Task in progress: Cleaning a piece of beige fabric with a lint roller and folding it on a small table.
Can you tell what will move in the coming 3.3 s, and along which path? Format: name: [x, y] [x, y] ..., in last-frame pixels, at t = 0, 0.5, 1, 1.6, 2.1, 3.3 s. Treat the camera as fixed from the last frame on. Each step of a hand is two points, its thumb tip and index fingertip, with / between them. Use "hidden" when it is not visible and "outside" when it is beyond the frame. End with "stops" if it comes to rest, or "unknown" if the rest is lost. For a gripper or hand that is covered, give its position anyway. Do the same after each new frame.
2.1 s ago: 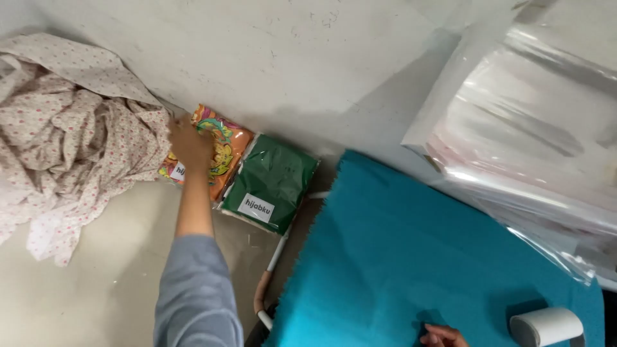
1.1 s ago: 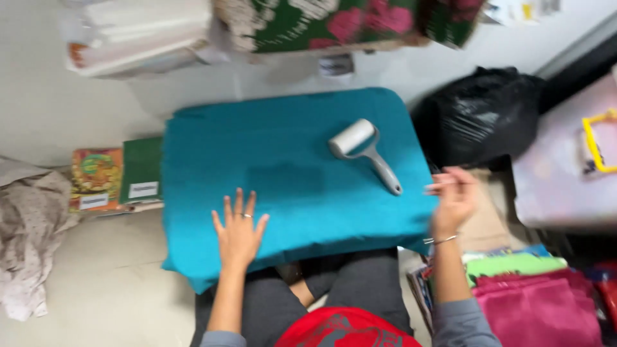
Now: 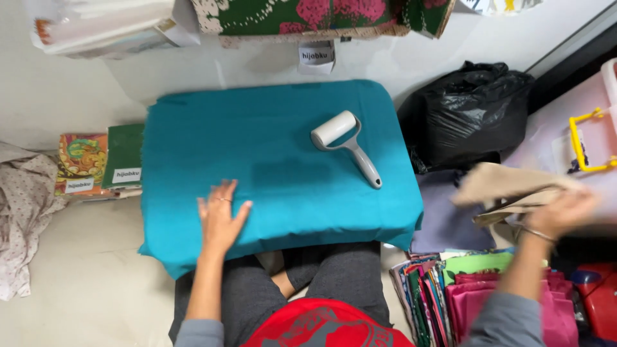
beige fabric: [516, 191] [339, 199] [249, 177] [227, 178] [228, 176] [217, 179]
lint roller with gray handle: [345, 142] [349, 139] [352, 136] [321, 150] stops
left hand: [249, 205]/[234, 181] [292, 233]/[292, 180] [241, 225]/[240, 204] [230, 199]/[237, 193] [214, 200]/[212, 198] [214, 207]/[220, 203]
right hand: [577, 192]/[573, 190] [400, 102]/[387, 83] [368, 156]/[374, 142] [244, 195]/[236, 178] [238, 185]/[237, 185] [242, 192]/[244, 189]

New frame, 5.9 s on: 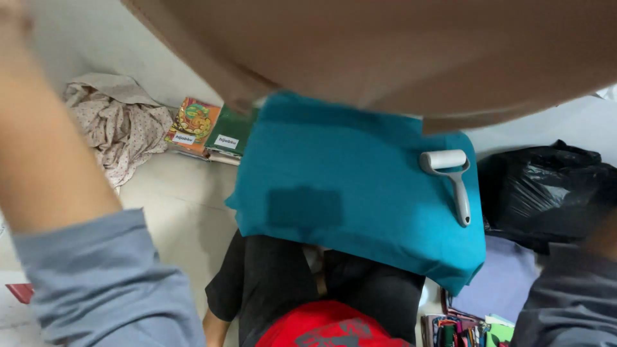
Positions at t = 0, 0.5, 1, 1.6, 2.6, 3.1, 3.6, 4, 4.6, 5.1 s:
beige fabric: hidden [342, 186] [344, 205] [341, 198] [341, 198] [340, 205] [346, 192] [344, 186] [350, 177] [355, 178]
lint roller with gray handle: [451, 173] [451, 173] [451, 173] [456, 160] [386, 172] [392, 178] stops

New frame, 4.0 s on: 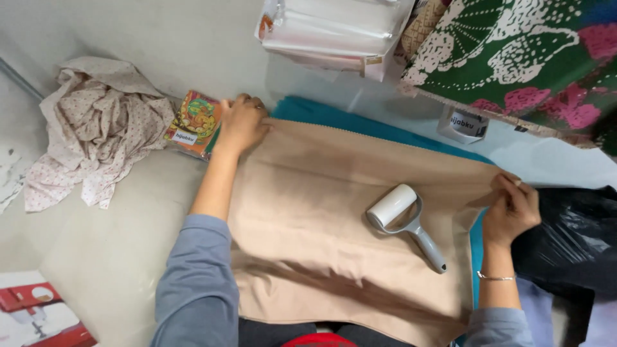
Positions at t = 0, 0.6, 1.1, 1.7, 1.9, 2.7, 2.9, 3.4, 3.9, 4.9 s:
beige fabric: [352, 227] [360, 223] [365, 211] [351, 213] [349, 215] [351, 214] [351, 214] [351, 214] [355, 212] [358, 236]
lint roller with gray handle: [405, 222] [405, 222] [405, 222] [405, 222] [405, 222] [410, 205] [399, 221] [448, 187] stops
left hand: [270, 128]/[264, 119] [257, 94]/[254, 89] [274, 95]/[276, 96] [244, 202]/[225, 194] [237, 234]/[222, 227] [362, 220]/[364, 198] [355, 203]/[356, 186] [259, 195]/[239, 172] [247, 273]/[238, 269] [226, 247]/[232, 249]
right hand: [503, 192]/[501, 176] [538, 184]/[536, 180] [487, 154]/[481, 153] [465, 271]/[479, 261] [464, 288]/[477, 281] [426, 233]/[429, 206] [403, 250]/[405, 224] [438, 223]/[461, 208] [457, 304]/[468, 319] [494, 312]/[488, 312]

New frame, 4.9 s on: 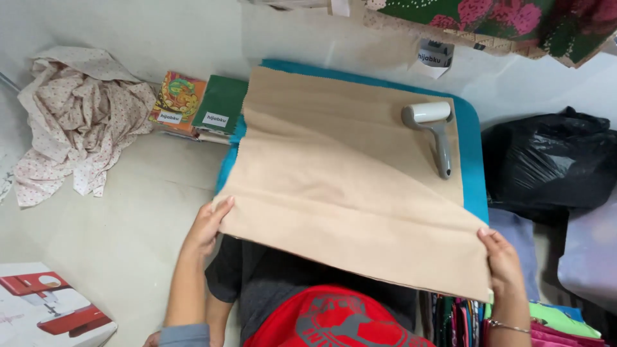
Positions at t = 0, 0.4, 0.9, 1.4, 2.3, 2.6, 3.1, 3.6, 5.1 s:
beige fabric: [352, 183] [353, 164] [345, 174] [345, 190] [345, 175] [345, 175] [347, 177] [349, 171] [349, 156]
lint roller with gray handle: [434, 126] [434, 126] [434, 126] [434, 126] [552, 146] outside outside stops
left hand: [229, 201]/[234, 206] [225, 181]/[229, 186] [209, 207]/[211, 210] [226, 251]/[216, 229] [282, 121]/[281, 106] [311, 105]/[313, 83] [316, 114]/[311, 94] [244, 95]/[250, 90] [289, 97]/[273, 65]
right hand: [484, 233]/[479, 236] [471, 241]/[468, 241] [461, 251]/[456, 252] [465, 274]/[459, 269] [523, 177]/[553, 167] outside [475, 124]/[486, 114] [470, 124]/[478, 123] [443, 137]/[476, 116]

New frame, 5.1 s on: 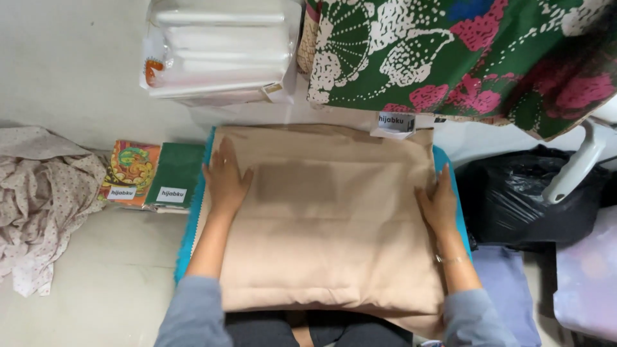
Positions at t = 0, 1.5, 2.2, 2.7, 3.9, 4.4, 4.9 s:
lint roller with gray handle: [596, 138] [596, 138] [596, 138] [596, 138] [252, 161] [318, 237] [244, 177]
left hand: [250, 169]/[228, 139] [213, 315]/[193, 292] [268, 153]/[251, 133] [286, 178]/[270, 150] [247, 227]/[232, 207] [244, 228]/[227, 208] [230, 224]/[218, 209]
right hand: [420, 189]/[450, 165] [454, 291]/[461, 279] [397, 160]/[407, 139] [595, 178]/outside [270, 176]/[264, 158] [342, 260]/[335, 234] [270, 191]/[260, 176]

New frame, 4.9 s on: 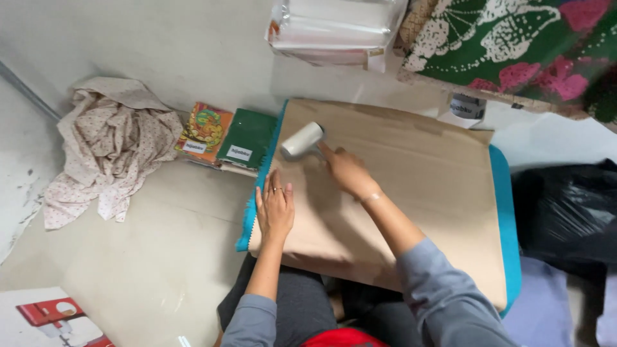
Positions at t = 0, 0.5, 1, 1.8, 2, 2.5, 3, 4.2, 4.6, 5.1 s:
lint roller with gray handle: [308, 147] [368, 177] [381, 192] [417, 193] [442, 213] [480, 186] [467, 222] [449, 280] [385, 151] [430, 233]
left hand: [289, 186]/[279, 172] [304, 195]/[288, 174] [304, 196]/[288, 174] [304, 195]/[288, 174] [304, 195]/[288, 174] [302, 195]/[286, 174] [272, 228]/[256, 209] [353, 215]/[341, 188] stops
right hand: [330, 162]/[322, 148] [377, 203]/[378, 184] [390, 223]/[392, 201] [421, 223]/[425, 201] [447, 243]/[453, 222] [478, 211]/[488, 195] [506, 251]/[490, 222] [478, 320]/[470, 284] [399, 175]/[398, 155] [438, 273]/[441, 245]

